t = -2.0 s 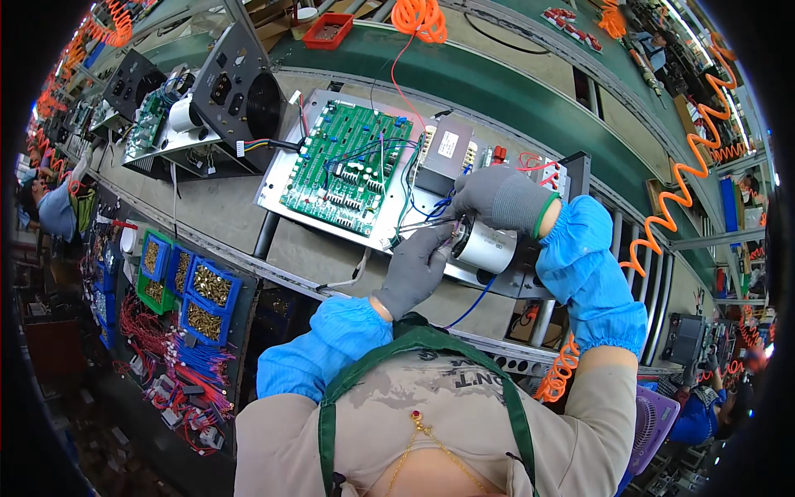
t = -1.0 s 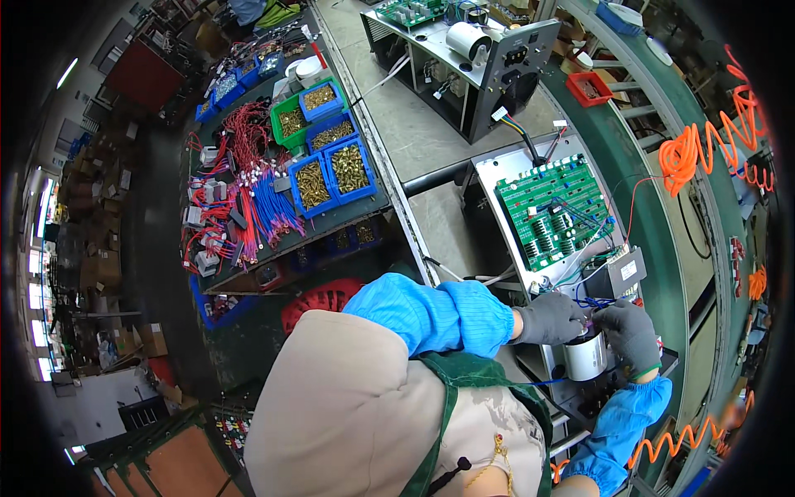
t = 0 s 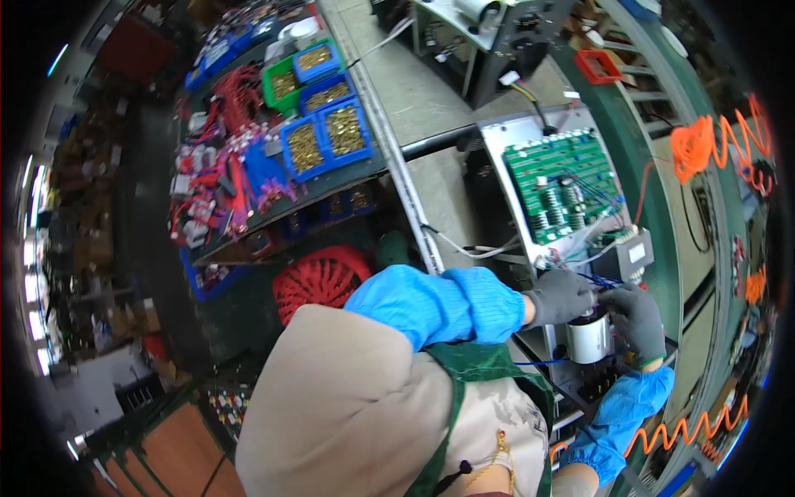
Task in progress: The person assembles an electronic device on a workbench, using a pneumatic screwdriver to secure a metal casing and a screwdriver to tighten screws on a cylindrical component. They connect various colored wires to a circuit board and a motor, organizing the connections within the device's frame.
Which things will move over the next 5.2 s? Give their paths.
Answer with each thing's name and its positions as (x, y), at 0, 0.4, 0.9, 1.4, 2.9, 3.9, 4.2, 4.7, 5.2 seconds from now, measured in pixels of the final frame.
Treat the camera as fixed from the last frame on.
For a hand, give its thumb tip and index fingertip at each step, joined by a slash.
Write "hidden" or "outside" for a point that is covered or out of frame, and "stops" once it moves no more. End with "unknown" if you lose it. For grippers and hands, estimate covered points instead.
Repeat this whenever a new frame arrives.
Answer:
left hand: (585, 301)/(592, 293) (581, 292)/(580, 288) (569, 278)/(570, 272) (568, 268)/(567, 264) (566, 291)/(577, 281) (571, 295)/(574, 276) (572, 295)/(575, 278) stops
right hand: (611, 310)/(605, 296) (601, 304)/(592, 288) (594, 281)/(598, 260) (579, 267)/(578, 254) (593, 299)/(588, 289) stops

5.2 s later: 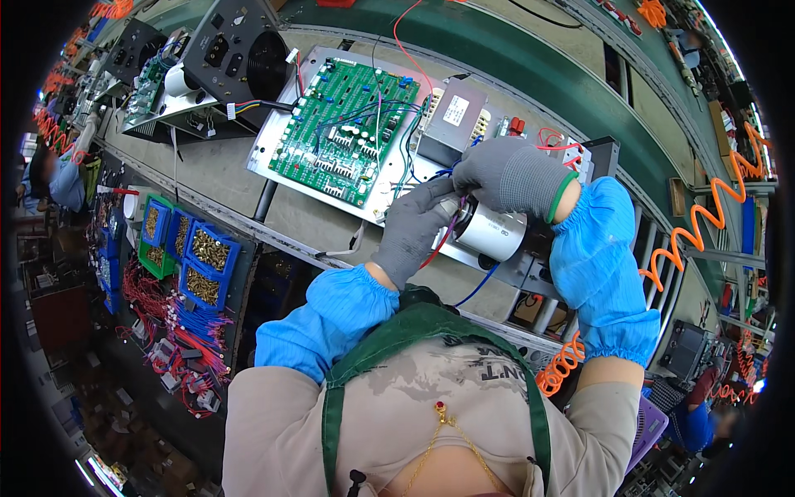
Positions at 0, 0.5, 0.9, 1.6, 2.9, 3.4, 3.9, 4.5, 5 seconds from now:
left hand: (454, 205)/(455, 182) (453, 208)/(455, 186) (452, 204)/(451, 186) (455, 206)/(455, 199) (420, 189)/(422, 185) (446, 222)/(448, 207) (419, 238)/(427, 207) (321, 159)/(323, 140) (413, 55)/outside
right hand: (482, 192)/(472, 188) (483, 192)/(472, 186) (484, 192)/(473, 188) (483, 193)/(471, 187) (426, 167)/(417, 156) (470, 192)/(458, 185) (507, 86)/(493, 67) outside (633, 106)/(582, 42)

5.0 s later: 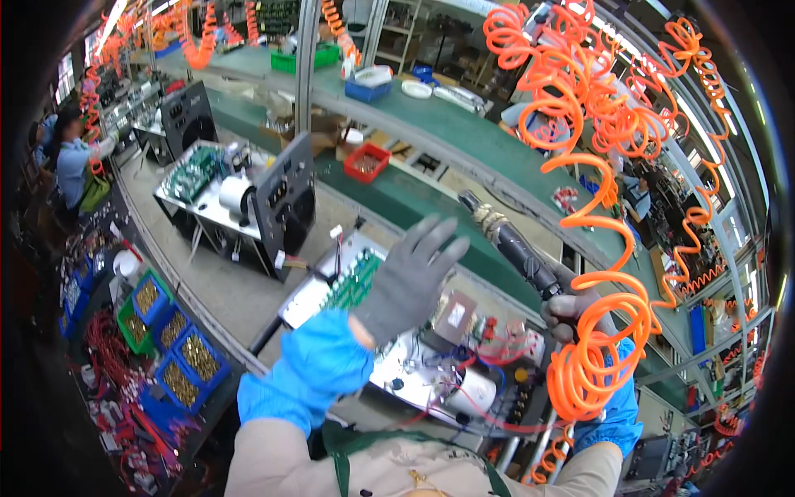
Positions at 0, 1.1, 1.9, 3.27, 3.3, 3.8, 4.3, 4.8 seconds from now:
black pneumatic screwdriver: (515, 248) (491, 346) (477, 354) (476, 335) (477, 334) (496, 327) (474, 313) (520, 179)
left hand: (461, 283)/(485, 249) (444, 396)/(448, 381) (447, 403)/(446, 390) (441, 410)/(446, 390) (439, 410)/(443, 387) (464, 370)/(463, 311) (417, 288)/(440, 260) (402, 204)/(412, 180)
right hand: (583, 328)/(563, 286) (473, 367)/(483, 336) (451, 372)/(454, 351) (453, 356)/(455, 338) (458, 354)/(456, 337) (483, 339)/(486, 320) (539, 304)/(502, 288) (513, 181)/(519, 167)

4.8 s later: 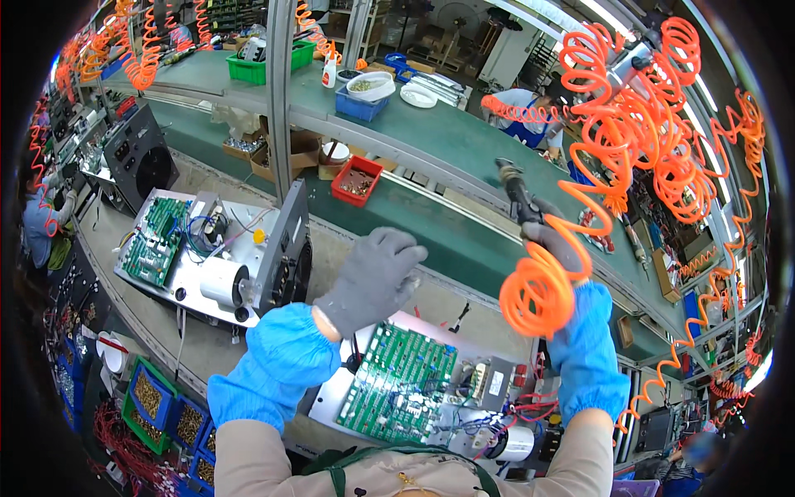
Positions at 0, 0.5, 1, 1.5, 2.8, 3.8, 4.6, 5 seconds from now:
black pneumatic screwdriver: (522, 203) (533, 175) (533, 175) (533, 175) (533, 175) hidden hidden hidden
white bowl of small brass parts: (370, 86) (370, 86) (370, 86) (374, 84) hidden (424, 119) (407, 83) (367, 86)
left hand: (412, 280)/(422, 251) (381, 281)/(384, 257) (388, 313)/(394, 291) (383, 321)/(391, 301) (383, 335)/(395, 315) (382, 338)/(393, 321) (381, 338)/(393, 321) (368, 352)/(380, 331)
right hand: (533, 229)/(529, 200) (621, 201)/(623, 193) (405, 105)/(401, 88) (389, 100)/(395, 90) (383, 102)/(379, 94) (436, 130)/(443, 122) (419, 101)/(426, 94) (379, 97)/(385, 86)

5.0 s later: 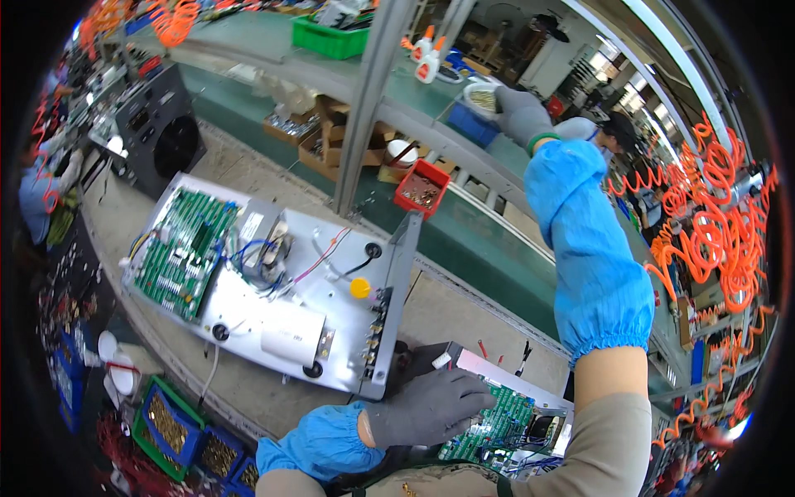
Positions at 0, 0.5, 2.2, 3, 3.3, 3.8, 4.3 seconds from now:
white bowl of small brass parts: (482, 99) (495, 109) stops
left hand: (471, 419)/(492, 401) (340, 472)/(355, 449) (300, 460)/(295, 458) (314, 484)/(307, 480) outside/(357, 491) outside/(573, 490) outside/(609, 487)
right hand: (490, 114)/(497, 102) (539, 158)/(533, 138) unknown

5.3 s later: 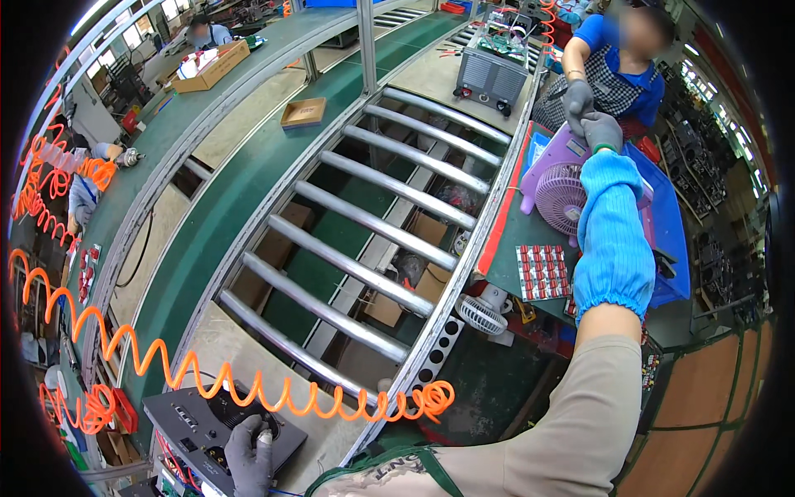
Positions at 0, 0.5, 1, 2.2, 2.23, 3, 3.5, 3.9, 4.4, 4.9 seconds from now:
silver ratchet wrench: hidden hidden hidden hidden hidden (220, 477) (226, 473) (207, 492) outside (274, 470)
left hand: (266, 434)/(258, 421) (298, 454)/(288, 437) outside (225, 493)/(215, 485) (224, 493)/(215, 485) (233, 491)/(223, 481) (227, 482)/(224, 479) outside outside outside/(213, 481)
right hand: (588, 114)/(591, 118) (538, 118)/(539, 98) (305, 368)/(264, 344) (269, 482)/(255, 467) (267, 481)/(253, 462) outside/(245, 496) outside outside outside/(246, 495) (286, 486)/(279, 472)

